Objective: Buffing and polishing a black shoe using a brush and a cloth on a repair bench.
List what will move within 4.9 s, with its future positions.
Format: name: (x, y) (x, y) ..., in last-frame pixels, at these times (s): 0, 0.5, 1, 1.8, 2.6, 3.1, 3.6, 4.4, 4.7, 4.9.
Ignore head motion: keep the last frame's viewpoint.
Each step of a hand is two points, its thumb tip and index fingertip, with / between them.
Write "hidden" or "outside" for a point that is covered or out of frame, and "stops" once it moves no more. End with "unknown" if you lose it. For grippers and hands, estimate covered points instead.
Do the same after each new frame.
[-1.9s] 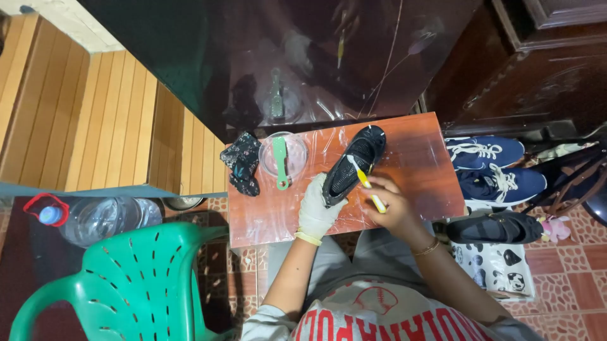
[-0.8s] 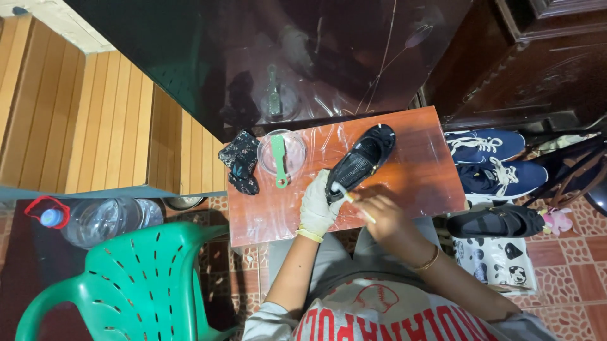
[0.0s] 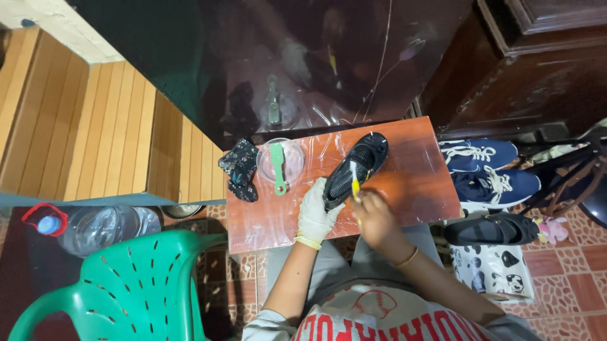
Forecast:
yellow and white toothbrush: (357, 191) (361, 209) (363, 194) (381, 179) (379, 167) (374, 165) (378, 162) (380, 171) (385, 174) (400, 179)
left hand: (345, 203)/(329, 179) (346, 201)/(331, 177) (348, 204)/(338, 191) (345, 203)/(333, 188) (348, 209)/(329, 183) (347, 207)/(325, 181) (352, 206)/(334, 183) (353, 209)/(338, 188) stops
right hand: (352, 213)/(348, 200) (359, 222)/(357, 212) (358, 214)/(355, 208) (382, 196)/(379, 184) (385, 185)/(380, 172) (374, 176)/(371, 165) (376, 180)/(376, 170) (378, 190)/(380, 183) (384, 190)/(382, 181) (406, 178)/(404, 172)

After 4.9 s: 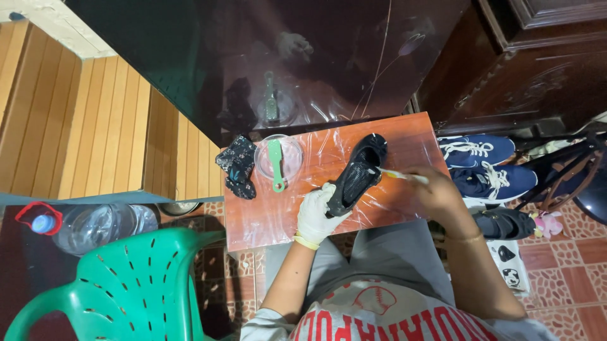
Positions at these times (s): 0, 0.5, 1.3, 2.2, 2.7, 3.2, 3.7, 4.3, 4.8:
yellow and white toothbrush: (398, 175) (369, 180) (367, 182) (338, 218) (362, 211) (363, 198) (382, 166) (343, 212) (355, 208)
left hand: (353, 208)/(336, 189) (355, 216)/(336, 203) (351, 215)/(334, 191) (342, 211)/(330, 184) (352, 212)/(334, 192) (351, 209)/(335, 200) (349, 207)/(335, 199) (346, 209)/(331, 185) (347, 207)/(332, 175)
right hand: (405, 175)/(402, 168) (363, 194)/(361, 186) (358, 200)/(362, 194) (338, 236)/(335, 225) (376, 209)/(366, 211) (381, 194)/(375, 197) (402, 159)/(397, 160) (346, 223)/(339, 219) (363, 217)/(356, 220)

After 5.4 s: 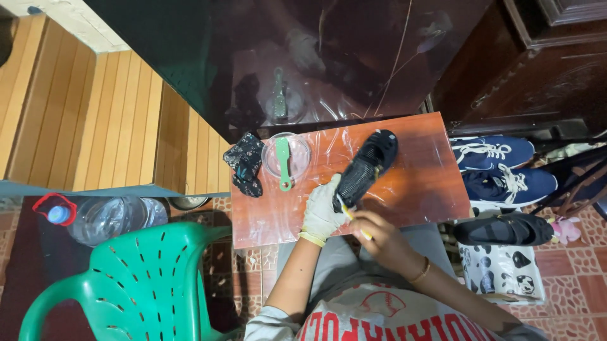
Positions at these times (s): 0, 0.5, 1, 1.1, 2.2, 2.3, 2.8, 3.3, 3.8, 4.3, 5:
yellow and white toothbrush: (351, 217) (362, 215) (353, 231) (359, 224) (371, 184) (372, 186) (384, 180) (382, 191) (381, 192) (397, 188) (354, 206)
left hand: (352, 210)/(338, 176) (349, 203)/(339, 174) (336, 193)/(345, 179) (335, 193)/(344, 179) (349, 201)/(333, 174) (349, 202)/(333, 173) (348, 204)/(334, 174) (349, 203)/(333, 173) (349, 203)/(334, 173) (349, 203)/(336, 175) (344, 199)/(331, 178)
right hand: (353, 232)/(348, 229) (369, 228)/(362, 224) (357, 254)/(352, 246) (364, 244)/(360, 238) (375, 203)/(370, 203) (382, 203)/(377, 204) (391, 202)/(384, 206) (398, 209)/(389, 210) (388, 213)/(383, 214) (402, 208)/(396, 209) (361, 226)/(359, 227)

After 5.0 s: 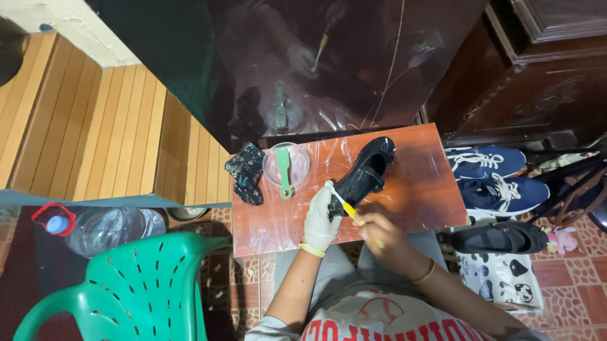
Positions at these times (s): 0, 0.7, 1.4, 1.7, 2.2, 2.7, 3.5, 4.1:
black buckled shoe: (362, 175) (362, 180) (359, 177) (361, 178) (364, 182) (366, 185) (364, 179) (338, 171)
yellow and white toothbrush: (353, 213) (380, 197) (369, 212) (370, 221) (377, 204) (384, 182) (408, 164) (384, 197)
left hand: (343, 207)/(330, 186) (341, 209)/(329, 188) (339, 206)/(325, 185) (339, 206)/(335, 191) (344, 207)/(345, 204) (347, 211)/(350, 206) (341, 214)/(345, 194) (342, 201)/(312, 179)
right hand: (360, 233)/(358, 233) (386, 216)/(382, 215) (379, 231)/(376, 232) (388, 235)/(383, 241) (391, 218)/(386, 227) (390, 193)/(392, 197) (415, 175)/(411, 177) (397, 219)/(392, 216)

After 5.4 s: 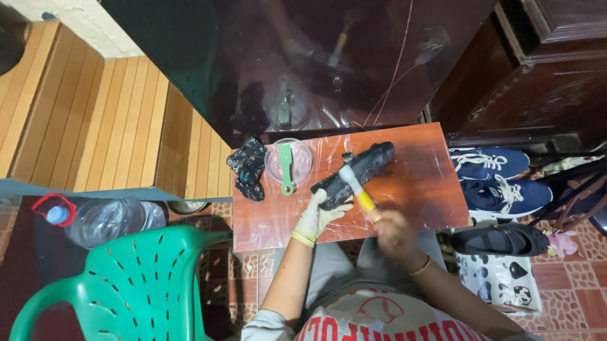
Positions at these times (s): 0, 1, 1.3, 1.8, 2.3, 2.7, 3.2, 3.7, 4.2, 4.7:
black buckled shoe: (354, 174) (355, 171) (366, 182) (365, 184) (370, 188) (364, 188) (357, 191) (356, 189) (359, 188) (357, 200)
yellow and white toothbrush: (365, 201) (350, 222) (378, 216) (371, 225) (386, 212) (378, 209) (383, 199) (371, 216) (389, 202) (358, 170)
left hand: (326, 190)/(335, 187) (310, 182)/(338, 187) (326, 192)/(349, 195) (334, 191)/(359, 188) (336, 190)/(362, 187) (330, 188)/(356, 185) (320, 190)/(341, 182) (315, 194)/(334, 189) (316, 195)/(336, 194) (356, 250)/(348, 232)
right hand: (378, 232)/(375, 227) (362, 252)/(357, 247) (397, 247)/(390, 244) (401, 260)/(384, 255) (399, 228)/(409, 229) (401, 220)/(392, 211) (401, 215)/(396, 201) (384, 230)/(375, 213) (400, 218)/(397, 210) (371, 182)/(368, 174)

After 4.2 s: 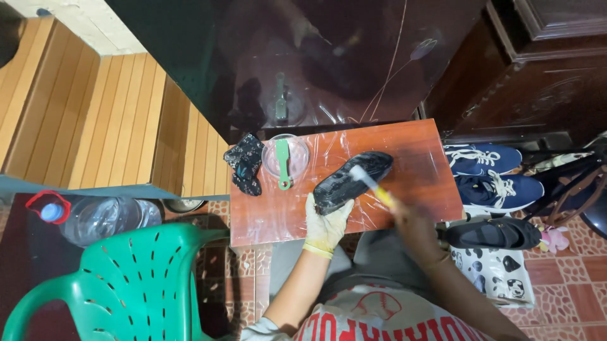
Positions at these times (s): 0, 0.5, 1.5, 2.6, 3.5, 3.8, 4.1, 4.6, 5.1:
black buckled shoe: (353, 181) (351, 192) (356, 178) (359, 174) (343, 167) (333, 161) (324, 160) (326, 164) (331, 161)
yellow and white toothbrush: (382, 195) (352, 163) (297, 163) (302, 160) stops
black patterned cloth: (245, 163) (245, 163) (244, 157) (434, 176) (376, 153) (373, 181) (360, 201) (370, 223) (384, 200)
left hand: (311, 188)/(330, 187) (350, 241)/(341, 224) (254, 177)/(233, 154) (368, 231)/(360, 195) (345, 216)/(338, 213) (339, 211)/(330, 207) (331, 206)/(320, 206) (330, 208)/(320, 210) (332, 210)/(321, 211)
right hand: (392, 211)/(390, 203) (364, 174)/(361, 167) (303, 191)/(301, 162) (439, 170)/(440, 172) (370, 155)/(366, 145) (356, 186)/(349, 173) (350, 207)/(337, 193) (362, 232)/(348, 221) (374, 217)/(380, 191)

